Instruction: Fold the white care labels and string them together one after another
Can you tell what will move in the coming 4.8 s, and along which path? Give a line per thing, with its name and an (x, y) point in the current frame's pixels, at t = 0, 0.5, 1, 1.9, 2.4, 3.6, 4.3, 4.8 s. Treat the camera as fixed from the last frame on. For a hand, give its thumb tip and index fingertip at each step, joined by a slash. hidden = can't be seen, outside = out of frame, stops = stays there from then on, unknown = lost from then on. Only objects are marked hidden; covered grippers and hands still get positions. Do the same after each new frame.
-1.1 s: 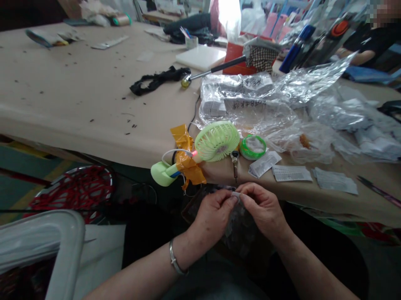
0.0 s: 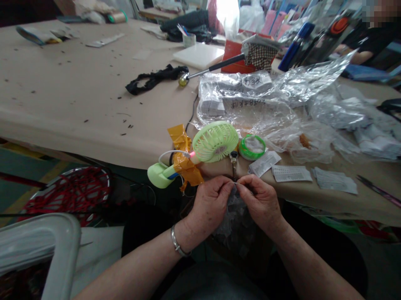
white care label: hidden hidden (267, 173) (254, 216) (259, 225) (252, 224) (243, 237) (241, 240)
white care label: hidden hidden hidden (289, 176) (258, 211) hidden hidden hidden
white care label: hidden hidden hidden hidden hidden (338, 183) (244, 234) hidden
left hand: (231, 184)/(235, 190) (229, 195)/(233, 191) (246, 202)/(249, 207) (262, 201)/(265, 202) (268, 205)/(272, 208) (261, 206)/(264, 212) (256, 221)/(251, 222) (253, 221)/(256, 227)
right hand: (239, 185)/(237, 189) (260, 189)/(258, 178) (269, 187)/(263, 186) (289, 189)/(283, 183) (263, 226)/(257, 229) (334, 197)/(328, 192) (249, 249)/(241, 251) (261, 251)/(259, 240)

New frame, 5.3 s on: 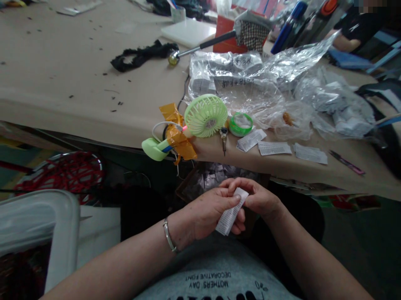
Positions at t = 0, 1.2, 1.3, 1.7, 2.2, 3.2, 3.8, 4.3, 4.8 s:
white care label: (232, 212) (217, 191) (221, 177) (223, 163) (223, 162) (218, 167) hidden hidden hidden
white care label: hidden hidden hidden hidden hidden (250, 138) (243, 167) (244, 178) (249, 180)
white care label: hidden hidden hidden hidden hidden hidden hidden (274, 147) (269, 157)
left hand: (247, 197)/(247, 207) (228, 176)/(229, 188) (226, 174)/(228, 187) (222, 163)/(226, 168) (221, 159)/(224, 165) (217, 170)/(221, 166) (246, 157)/(251, 165) (251, 169)/(253, 172) (255, 170)/(260, 174)
right hand: (245, 207)/(231, 195) (225, 174)/(225, 178) (224, 172)/(224, 175) (226, 162)/(226, 165) (226, 158)/(225, 161) (246, 158)/(245, 146) (249, 182)/(243, 182) (270, 160)/(266, 153) (272, 167)/(267, 165)

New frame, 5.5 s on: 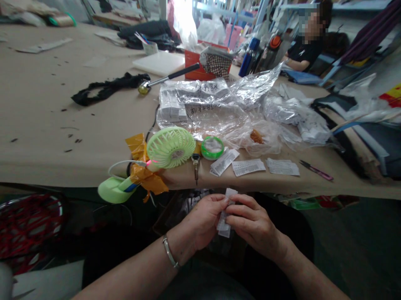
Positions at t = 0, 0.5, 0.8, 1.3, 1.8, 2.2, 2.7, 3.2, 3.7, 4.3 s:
white care label: (225, 218) (222, 217) (221, 218) (216, 232) (210, 222) (210, 222) (213, 234) (209, 228) (200, 226) (194, 196)
white care label: hidden (281, 167) (280, 169) (221, 213) hidden hidden hidden hidden hidden hidden
left hand: (234, 201)/(237, 203) (229, 203)/(232, 208) (227, 205)/(230, 208) (230, 209)/(230, 213) (220, 207)/(219, 212) (218, 206)/(221, 211) (225, 217)/(228, 225) (219, 214)/(222, 222) (209, 210)/(214, 219) (195, 198)/(201, 199)
right hand: (233, 223)/(226, 224) (276, 185)/(273, 176) (279, 182)/(276, 181) (231, 231)/(225, 232) (218, 235)/(211, 239) (226, 226)/(221, 217) (221, 224)/(213, 216) (219, 214)/(214, 198) (209, 205)/(210, 206) (199, 195)/(200, 200)

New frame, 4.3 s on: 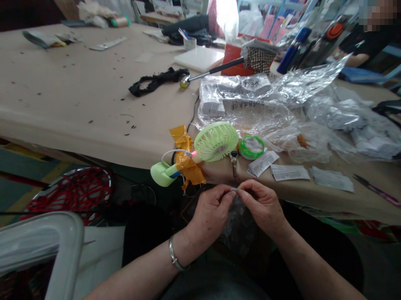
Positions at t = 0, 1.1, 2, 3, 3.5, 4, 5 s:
white care label: (234, 192) (235, 188) (218, 194) hidden hidden hidden hidden
white care label: hidden hidden hidden (260, 200) (256, 211) (261, 221) (260, 217)
white care label: hidden hidden hidden hidden (291, 172) (270, 205) hidden
left hand: (234, 193)/(240, 196) (232, 183)/(236, 190) (225, 203)/(228, 202) (261, 187)/(269, 193) (264, 198)/(267, 202) (273, 201)/(279, 202) (269, 204)/(271, 208)
right hand: (239, 191)/(238, 196) (240, 183)/(238, 188) (261, 159)/(259, 147) (268, 217)/(260, 217) (286, 186)/(283, 179) (278, 218)/(271, 217) (317, 195)/(327, 179)

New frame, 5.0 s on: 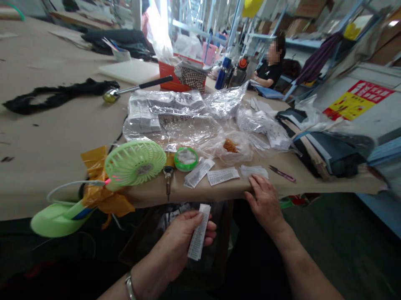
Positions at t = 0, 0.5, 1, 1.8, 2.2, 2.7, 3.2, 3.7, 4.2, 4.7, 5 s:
white care label: (199, 232) (198, 232) (188, 241) (191, 240) (194, 251) (188, 245) (181, 245) (170, 231) (169, 212) (169, 210) (169, 208)
white care label: (254, 172) (247, 182) (189, 233) hidden hidden hidden hidden hidden hidden hidden hidden
left hand: (207, 214)/(209, 217) (205, 216)/(209, 219) (198, 219)/(197, 222) (199, 221)/(206, 224) (203, 230)/(210, 240) (197, 225)/(202, 235) (190, 225)/(195, 234) (176, 222)/(180, 229) (166, 210)/(173, 213) (165, 208)/(172, 212) (165, 205)/(171, 210)
right hand: (246, 192)/(250, 176) (249, 198)/(246, 195) (197, 247)/(188, 251) (206, 232)/(206, 220) (203, 239)/(195, 228) (200, 225)/(196, 208) (193, 223)/(190, 212) (178, 216)/(180, 222) (172, 208)/(172, 213) (173, 205)/(172, 210) (173, 202)/(172, 207)

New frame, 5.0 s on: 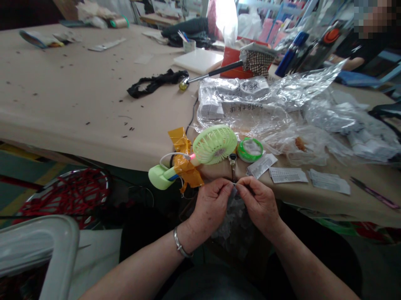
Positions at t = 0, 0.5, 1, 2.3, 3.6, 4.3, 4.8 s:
white care label: hidden (262, 165) (263, 187) (261, 220) (256, 221) (247, 220) (247, 220)
white care label: hidden hidden (291, 173) (274, 209) hidden hidden hidden
white care label: hidden hidden hidden (342, 182) (344, 191) (253, 217) (253, 218)
left hand: (231, 186)/(235, 192) (230, 198)/(232, 191) (253, 198)/(255, 205) (271, 203)/(274, 205) (263, 209)/(265, 213) (259, 211)/(259, 210) (259, 206)/(257, 210)
right hand: (239, 186)/(237, 190) (260, 188)/(259, 175) (265, 202)/(260, 200) (273, 220)/(266, 219) (332, 204)/(330, 197) (252, 228)/(242, 227) (253, 233)/(247, 226)

